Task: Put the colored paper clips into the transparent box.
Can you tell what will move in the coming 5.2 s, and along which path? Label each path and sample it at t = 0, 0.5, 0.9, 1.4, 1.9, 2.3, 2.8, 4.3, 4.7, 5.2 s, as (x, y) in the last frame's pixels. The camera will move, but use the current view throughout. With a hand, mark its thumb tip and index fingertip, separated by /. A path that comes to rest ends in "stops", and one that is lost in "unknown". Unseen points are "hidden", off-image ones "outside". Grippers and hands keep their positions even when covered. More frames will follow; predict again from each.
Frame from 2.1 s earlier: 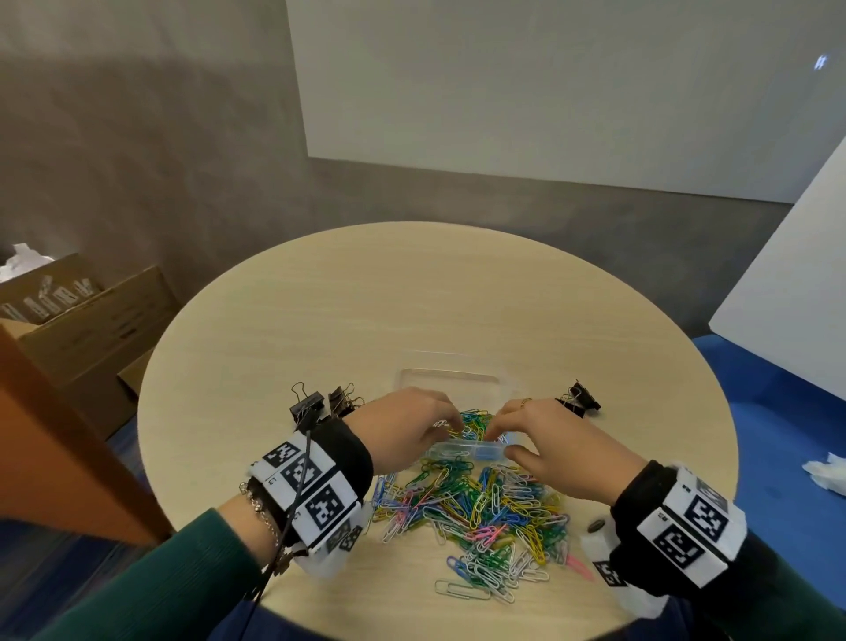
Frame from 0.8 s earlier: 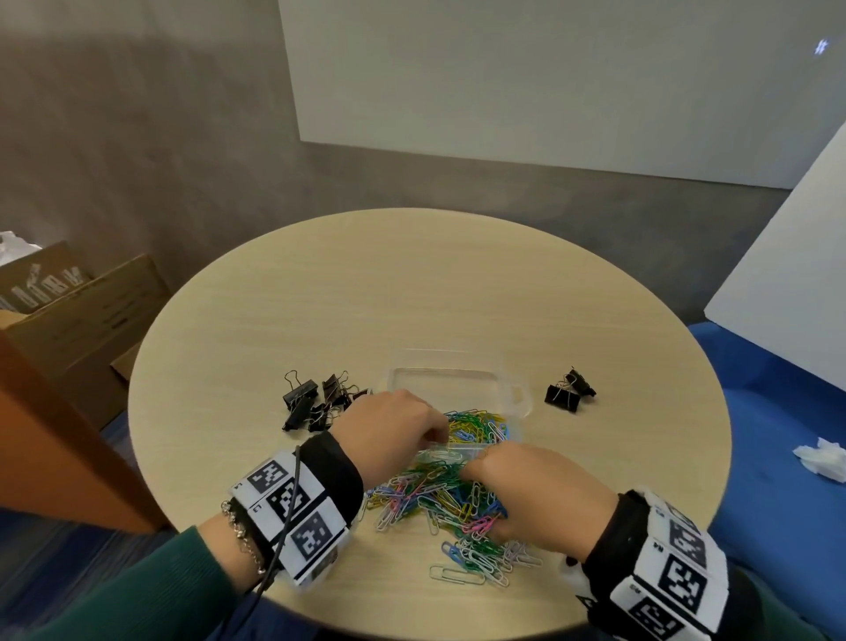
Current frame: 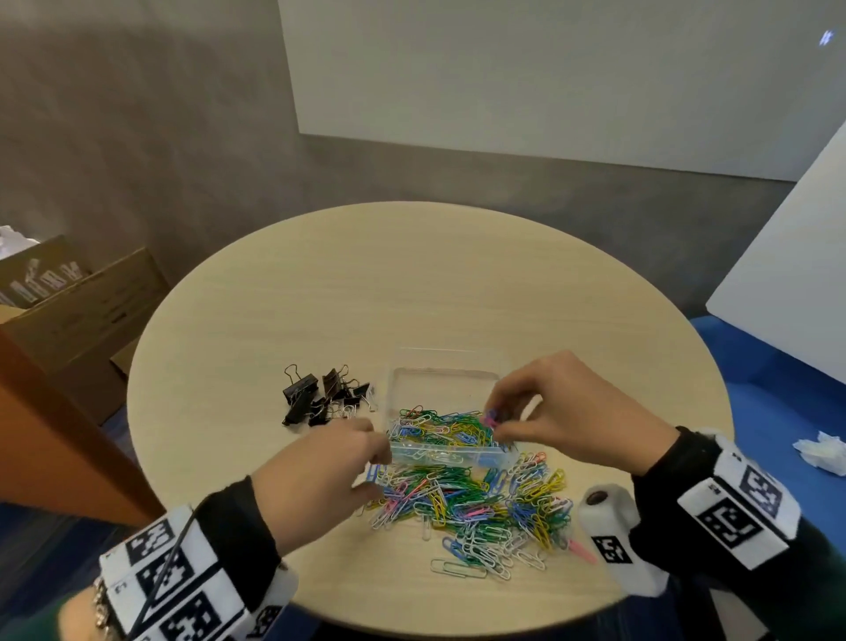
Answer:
left hand: (393, 482)/(402, 455) (420, 528)/(429, 477) (449, 530)/(469, 477) (435, 485)/(446, 470) (436, 409)/(438, 397) (415, 392)/(442, 394) (437, 423)/(449, 420) (417, 487)/(445, 466) (414, 472)/(439, 472) (418, 402)/(442, 387)
right hand: (488, 436)/(485, 426) (543, 478)/(524, 438) (530, 521)/(523, 470) (556, 460)/(554, 456) (507, 405)/(497, 389) (531, 479)/(529, 438) (537, 470)/(536, 460) (527, 482)/(527, 467) (544, 455)/(546, 447) (503, 418)/(499, 407)

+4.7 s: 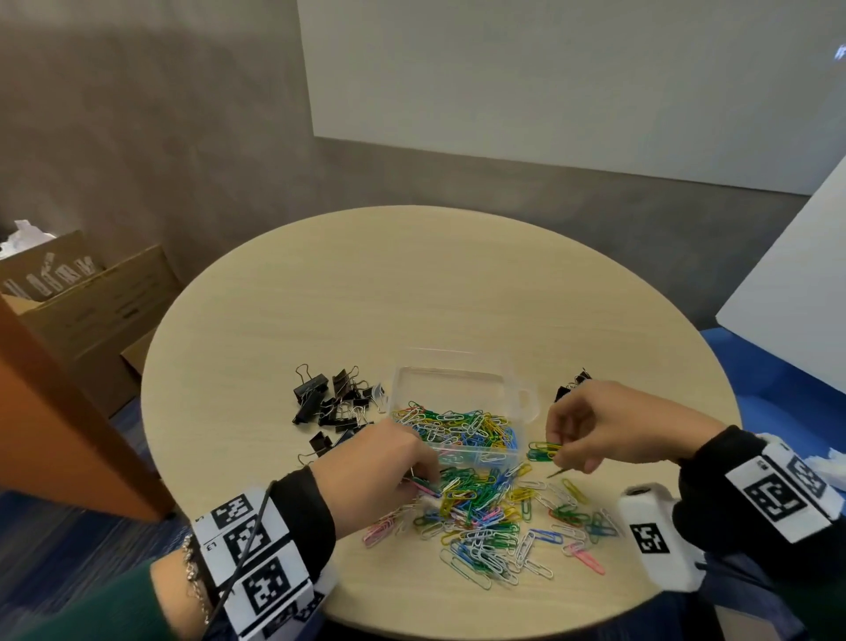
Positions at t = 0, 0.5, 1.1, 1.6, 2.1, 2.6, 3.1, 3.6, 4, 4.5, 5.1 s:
left hand: (424, 474)/(448, 475) (429, 404)/(452, 391) (459, 496)/(471, 465) (460, 519)/(472, 474) (447, 509)/(466, 467) (439, 493)/(454, 483) (449, 473)/(456, 470) (441, 406)/(450, 382) (423, 458)/(433, 430) (406, 518)/(435, 468) (363, 545)/(388, 497)
right hand: (554, 462)/(556, 454) (513, 424)/(509, 412) (489, 511)/(461, 473) (501, 489)/(490, 486) (504, 418)/(489, 392) (483, 534)/(460, 477) (498, 495)/(490, 483) (505, 413)/(490, 393) (559, 487)/(542, 437) (524, 445)/(529, 432) (593, 553)/(585, 492)

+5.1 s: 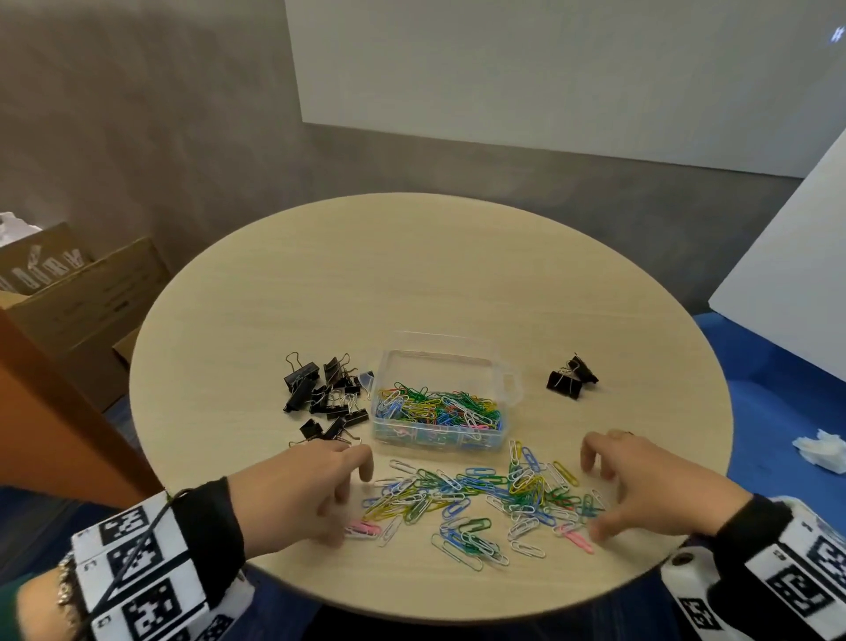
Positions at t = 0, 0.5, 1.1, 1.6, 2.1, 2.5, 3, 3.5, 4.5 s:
colored paper clips: (473, 502) (466, 495) (465, 501) (470, 506) (466, 502) (463, 485) (460, 484) (464, 491) (464, 491)
left hand: (354, 530)/(378, 482) (412, 494)/(431, 449) (396, 498)/(438, 458) (398, 525)/(398, 497) (427, 548)/(417, 468) (451, 510)/(453, 457) (432, 473)/(439, 463) (446, 394)/(448, 386) (438, 414)/(433, 392)
right hand: (583, 534)/(575, 474) (526, 479)/(519, 424) (499, 491)/(482, 439) (562, 561)/(568, 539) (493, 543)/(505, 467) (465, 504)/(464, 469) (488, 450)/(488, 445) (485, 386)/(476, 380) (505, 400)/(490, 407)

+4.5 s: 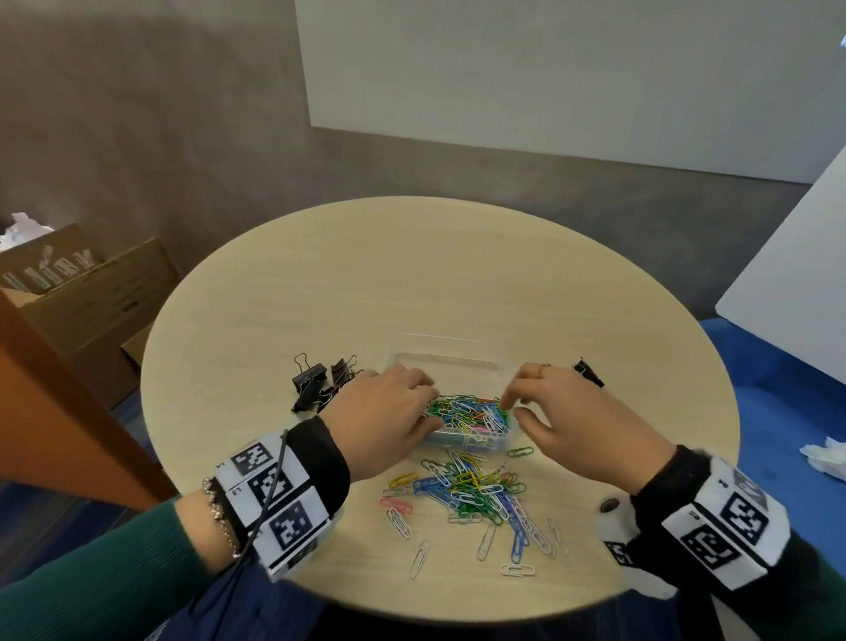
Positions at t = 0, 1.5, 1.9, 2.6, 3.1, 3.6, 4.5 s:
colored paper clips: (471, 493) (469, 494) (466, 486) (455, 485) (469, 494) (469, 479) (454, 494)
left hand: (445, 416)/(440, 394) (443, 514)/(423, 461) (449, 517)/(438, 458) (423, 483)/(436, 464) (468, 528)/(460, 455) (434, 466)/(450, 460) (446, 424)/(458, 414)
right hand: (512, 403)/(496, 410) (507, 563)/(529, 490) (464, 525)/(488, 469) (484, 495)/(477, 481) (466, 514)/(461, 473) (493, 472)/(482, 468) (499, 391)/(491, 392)

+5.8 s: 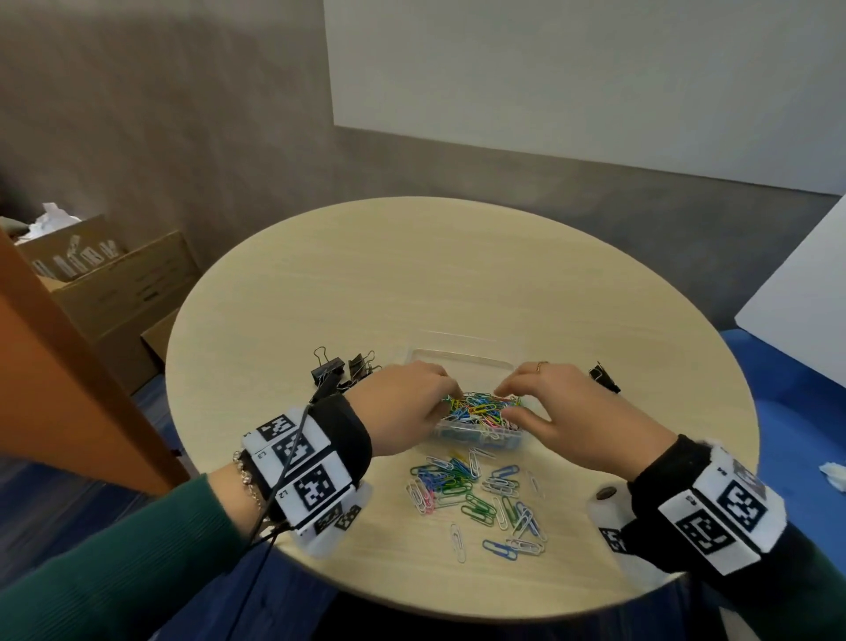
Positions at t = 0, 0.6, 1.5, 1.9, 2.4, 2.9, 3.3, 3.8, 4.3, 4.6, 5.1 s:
colored paper clips: (469, 492) (470, 489) (477, 433) (486, 413) (464, 506) (483, 514) (478, 512) (478, 510) (475, 495) (473, 498) (479, 487)
left hand: (449, 400)/(462, 393) (437, 498)/(474, 458) (464, 447)/(475, 441) (461, 410)/(469, 404) (467, 472)/(476, 436) (427, 504)/(453, 451) (445, 491)/(469, 467) (460, 576)/(448, 467) (466, 539)/(459, 448) (465, 530)/(467, 458) (466, 489)/(473, 455)
right hand: (496, 407)/(487, 394) (488, 525)/(465, 459) (498, 407)/(491, 406) (507, 425)/(492, 421) (483, 514)/(449, 469) (537, 557)/(511, 462) (489, 533)/(490, 486) (512, 573)/(514, 506) (504, 560)/(505, 450) (465, 542)/(467, 471) (482, 481)/(464, 463)

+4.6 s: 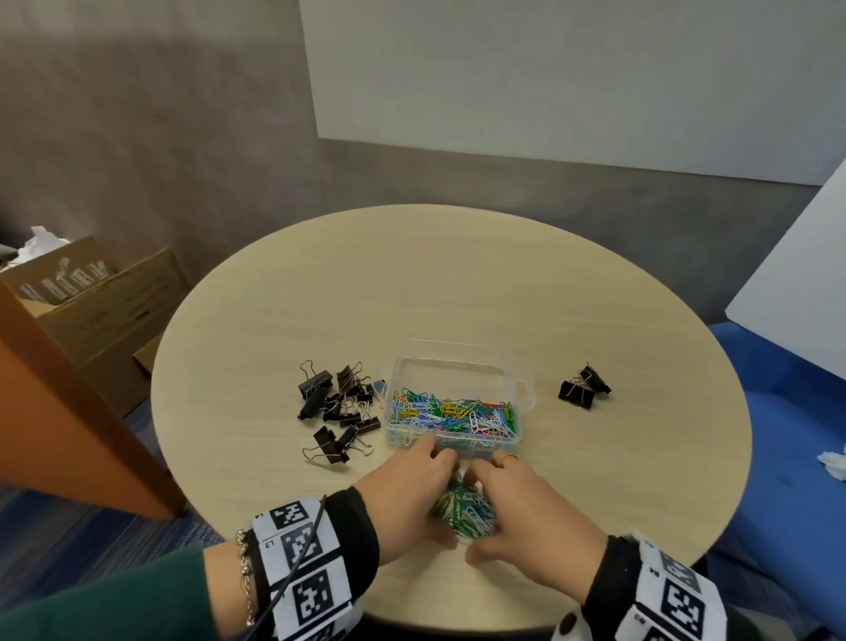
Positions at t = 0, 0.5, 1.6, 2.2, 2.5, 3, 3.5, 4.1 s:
colored paper clips: (464, 508) (472, 496) (475, 505) (460, 502) (458, 499) (460, 414) (446, 415) (446, 415)
left hand: (456, 540)/(458, 466) (457, 499)/(464, 463) (449, 486)/(452, 464) (435, 477)/(448, 471) (443, 476)/(452, 472) (441, 397)/(444, 391) (427, 414)/(445, 393) (424, 471)/(432, 452)
right hand: (457, 553)/(457, 480) (472, 490)/(454, 472) (487, 415)/(471, 403) (478, 523)/(475, 500) (479, 509)/(476, 505) (487, 463)/(492, 460) (475, 469)/(471, 458) (477, 497)/(483, 500)

